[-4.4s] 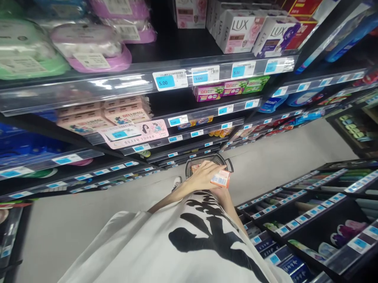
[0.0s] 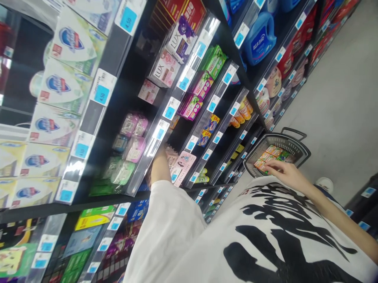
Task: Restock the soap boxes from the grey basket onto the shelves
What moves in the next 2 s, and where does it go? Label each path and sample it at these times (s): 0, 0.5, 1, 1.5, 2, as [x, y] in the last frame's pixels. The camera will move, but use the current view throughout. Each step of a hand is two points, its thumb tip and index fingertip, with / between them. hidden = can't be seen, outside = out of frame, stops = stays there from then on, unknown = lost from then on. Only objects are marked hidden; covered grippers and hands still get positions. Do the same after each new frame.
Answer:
right hand: [265, 168]/[263, 169] [262, 173]/[261, 174] [262, 170]/[262, 172] [261, 176]/[257, 176] [262, 175]/[257, 174]

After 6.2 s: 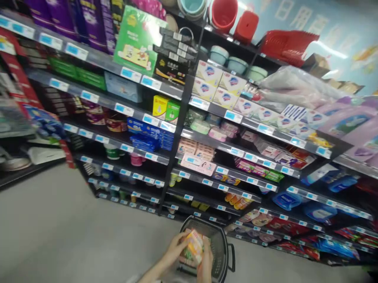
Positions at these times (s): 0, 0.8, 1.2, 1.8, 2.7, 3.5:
orange soap box: [194, 245] [190, 248] [196, 246] [190, 261] [184, 244] [176, 246]
left hand: [192, 240]/[191, 235] [177, 238]/[175, 244] [188, 258]/[190, 259] outside [186, 249]/[188, 233] [175, 232]/[176, 228]

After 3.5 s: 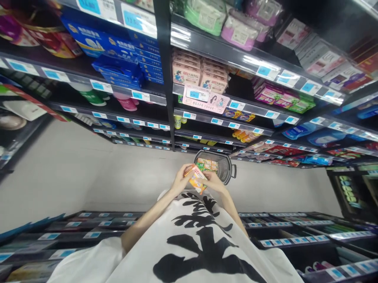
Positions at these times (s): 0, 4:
left hand: [194, 170]/[193, 166] [201, 201]/[188, 200]

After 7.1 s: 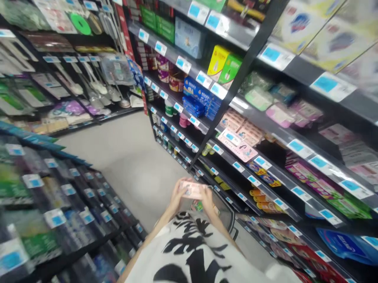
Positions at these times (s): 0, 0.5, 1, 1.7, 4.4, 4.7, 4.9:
pink soap box: [192, 190] [192, 190] [187, 200] [187, 205] hidden [259, 121] [259, 126]
left hand: [189, 187]/[186, 179] [186, 188]/[185, 180] [182, 206]/[177, 203] [178, 218]/[175, 209] [179, 200]/[183, 201] stops
right hand: [200, 185]/[197, 188] [196, 187]/[195, 188] [187, 205]/[189, 202] [191, 204]/[192, 202] unknown

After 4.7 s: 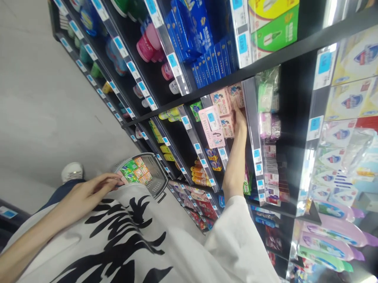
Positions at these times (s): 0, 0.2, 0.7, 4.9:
left hand: [116, 181]/[120, 179] [110, 181]/[115, 180] [107, 200]/[104, 195] [114, 213]/[109, 209]
right hand: [238, 100]/[233, 103] [234, 127]/[243, 123] [179, 195]/[182, 190] [126, 193]/[133, 191]

